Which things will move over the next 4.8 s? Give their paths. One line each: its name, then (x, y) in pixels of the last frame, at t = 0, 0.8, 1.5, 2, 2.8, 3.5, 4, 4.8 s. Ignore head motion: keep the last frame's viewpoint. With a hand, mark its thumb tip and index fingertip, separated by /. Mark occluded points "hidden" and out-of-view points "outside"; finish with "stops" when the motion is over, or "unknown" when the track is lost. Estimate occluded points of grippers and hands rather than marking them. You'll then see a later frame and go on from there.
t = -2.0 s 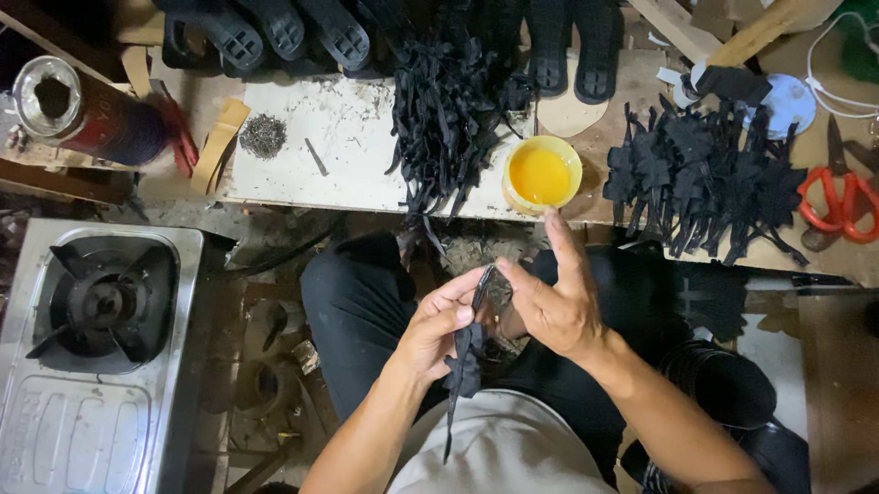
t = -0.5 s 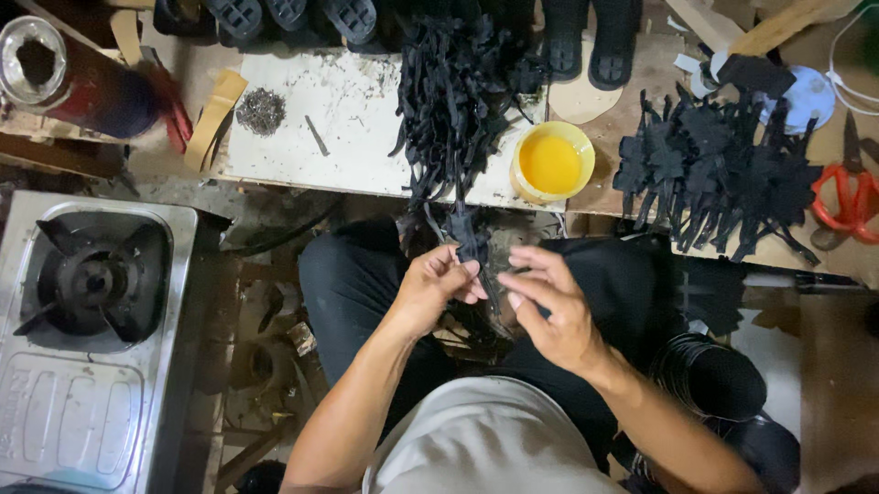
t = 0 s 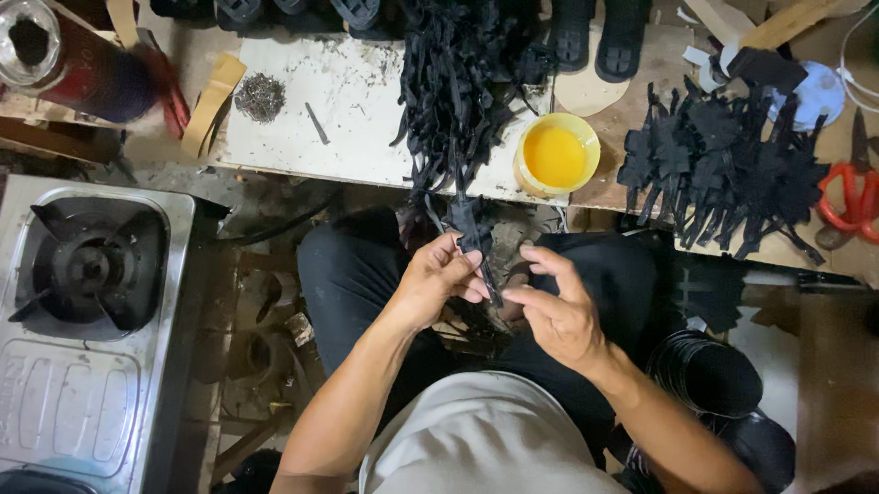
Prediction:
black sandal strap: (471, 228) (463, 216) (459, 214) (513, 269) (807, 192) hidden hidden hidden
black sandal strap: hidden hidden hidden hidden hidden hidden (397, 100) (483, 183)
left hand: (476, 255)/(479, 254) (472, 239)/(481, 232) (469, 240)/(478, 238) (516, 297)/(527, 290) (481, 364)/(480, 353) (413, 78)/(406, 83) (397, 57)/(396, 49) (432, 193)/(430, 195)
right hand: (527, 294)/(506, 286) (523, 297)/(506, 282) (527, 287)/(505, 283) (524, 283)/(548, 236) (806, 213)/outside (647, 266)/(658, 237) (621, 272)/(628, 244) (512, 237)/(557, 175)

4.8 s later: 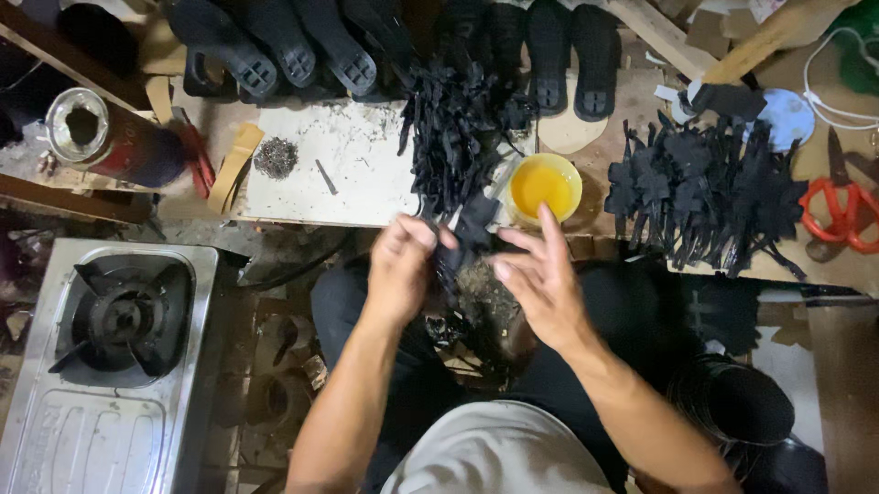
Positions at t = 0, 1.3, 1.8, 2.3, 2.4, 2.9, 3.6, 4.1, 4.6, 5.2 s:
black sandal strap: (474, 224) (470, 336) (463, 347) (481, 354) (479, 359) (480, 350) (498, 290) (468, 258) (472, 247) (466, 237)
left hand: (428, 236)/(426, 237) (469, 288)/(475, 279) (465, 299)/(472, 283) (481, 304)/(488, 282) (480, 305)/(488, 280) (473, 303)/(478, 271) (495, 334)/(493, 337) (477, 294)/(467, 308) (480, 283)/(474, 294) (471, 274)/(473, 278)
right hand: (505, 272)/(543, 212) (527, 247)/(544, 216) (540, 234)/(559, 233) (512, 298)/(487, 281) (514, 298)/(488, 285) (512, 297)/(509, 257) (508, 272)/(523, 220) (525, 248)/(535, 239) (517, 319)/(487, 304) (519, 316)/(499, 318)

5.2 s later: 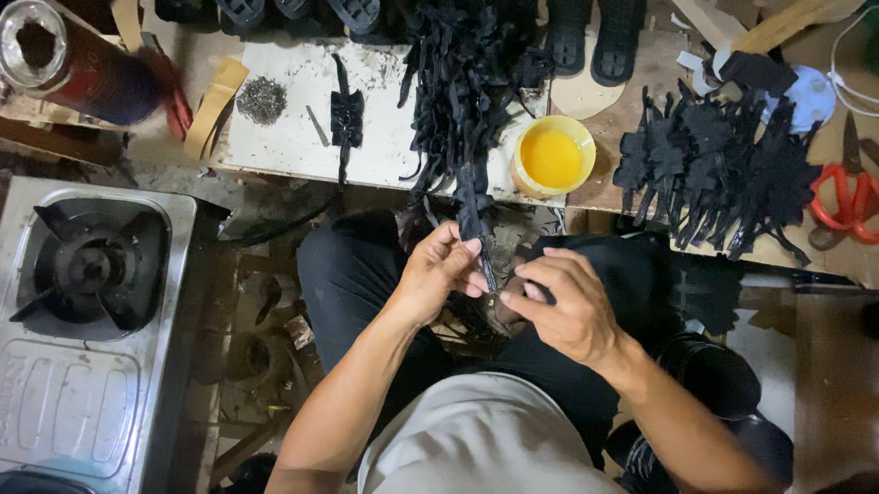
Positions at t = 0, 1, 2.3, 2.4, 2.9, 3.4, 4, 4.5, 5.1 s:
black sandal strap: (472, 203) (759, 157) hidden hidden hidden hidden hidden hidden hidden
black sandal strap: (346, 118) (346, 118) (438, 280) (442, 284) (460, 304) (477, 310) (474, 312) (478, 322) (472, 295)
left hand: (474, 243)/(477, 247) (461, 246)/(466, 246) (444, 234)/(446, 231) (449, 246)/(454, 236) (473, 268)/(475, 254) (486, 285)/(490, 275) (473, 265)/(484, 248) (473, 273)/(487, 247) (459, 257)/(462, 223)
right hand: (525, 289)/(505, 290) (717, 195)/(783, 146) (534, 197)/(550, 152) (530, 206)/(549, 164) (537, 242)/(540, 200) (514, 267)/(516, 217) (502, 270)/(493, 240) (513, 261)/(486, 248) (489, 293)/(500, 240)

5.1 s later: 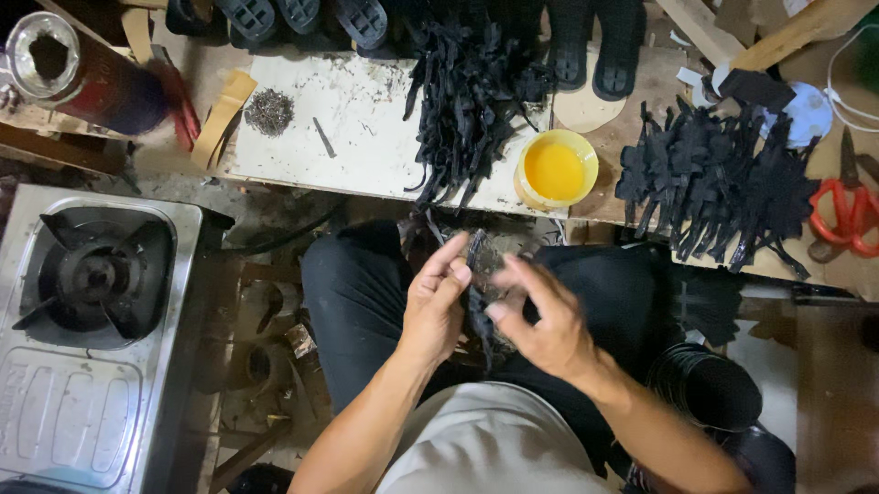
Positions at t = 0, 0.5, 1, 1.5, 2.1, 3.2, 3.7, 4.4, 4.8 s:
black sandal strap: (479, 310) (497, 266) (490, 256) (476, 266) (485, 269) (606, 258) hidden hidden hidden
red-handled scissors: (847, 202) (847, 202) (847, 202) (847, 202) (847, 202) (847, 202) (852, 216) outside (869, 187)
left hand: (466, 272)/(469, 238) (496, 317)/(500, 313) (493, 304)/(494, 308) (475, 275)/(479, 279) (481, 274)/(483, 279) (527, 341)/(535, 327) (504, 325)/(511, 314) (483, 274)/(486, 273) (439, 110)/(420, 96)
right hand: (497, 309)/(508, 256) (507, 278)/(535, 211) (503, 270)/(513, 209) (536, 257)/(536, 240) (514, 303)/(494, 292) (621, 281)/(656, 238) (848, 238)/outside outside (755, 267)/(770, 245)

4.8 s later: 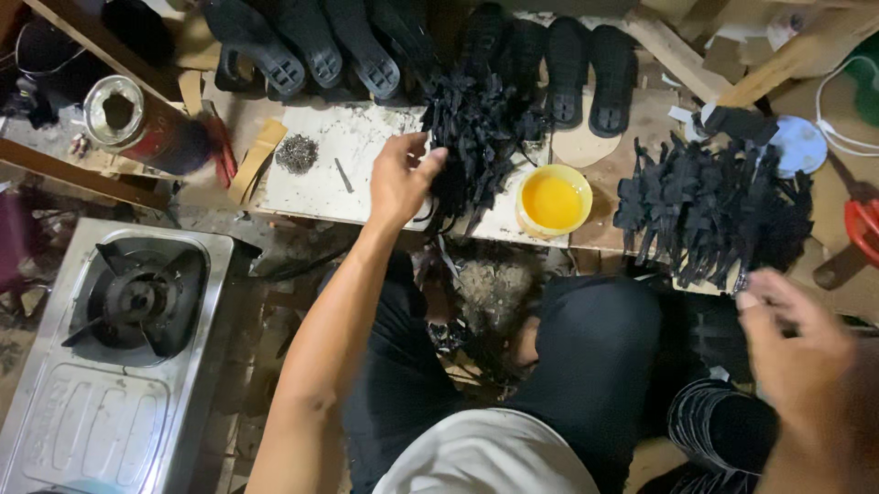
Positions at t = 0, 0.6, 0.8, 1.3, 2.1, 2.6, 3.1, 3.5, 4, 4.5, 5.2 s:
black sandal strap: hidden (432, 247) (473, 343) (466, 381) (363, 312) (406, 350) (446, 342) (467, 350) (471, 358) (463, 352) (487, 306)
left hand: (438, 153)/(422, 141) (430, 194)/(431, 189) (494, 289)/(497, 282) (494, 328)/(496, 324) (349, 281)/(348, 278) (407, 312)/(409, 306) (452, 303)/(456, 289) (474, 310)/(486, 292) (480, 322)/(491, 290) (469, 316)/(474, 282) (484, 340)/(486, 337)
right hand: (744, 294)/(757, 273) (615, 302)/(626, 267) (516, 306)/(537, 253) (527, 289)/(541, 248) (514, 243)/(539, 190) (500, 192)/(511, 156) (540, 239)/(554, 232) (496, 304)/(480, 278) (513, 302)/(487, 289) (512, 295)/(504, 265) (498, 299)/(511, 240)

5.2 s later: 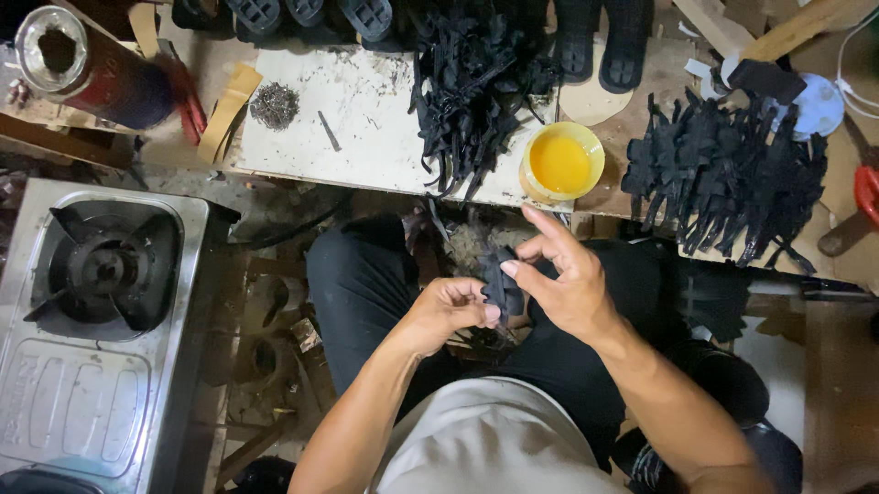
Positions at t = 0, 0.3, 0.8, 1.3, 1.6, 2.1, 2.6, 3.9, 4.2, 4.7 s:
black sandal strap: (500, 279) (503, 274) (476, 251) (470, 230) (471, 227) (470, 231) (660, 240) (872, 203) stops
black sandal strap: hidden hidden hidden hidden hidden hidden hidden hidden (423, 134) (464, 297)
left hand: (492, 312)/(494, 308) (498, 307)/(499, 303) (486, 283)/(486, 284) (482, 263)/(481, 265) (482, 259)/(486, 258) (484, 264)/(486, 261) (517, 317)/(520, 309) (477, 106)/(467, 75) (423, 107)/(420, 107) (472, 261)/(479, 252)
right hand: (510, 270)/(527, 209) (510, 260)/(517, 207) (552, 208)/(567, 194) (511, 304)/(491, 285) (516, 302)/(496, 287) (534, 290)/(523, 277) (652, 250)/(684, 226) (741, 258)/(753, 239) (699, 258)/(710, 231) (545, 214)/(564, 174)

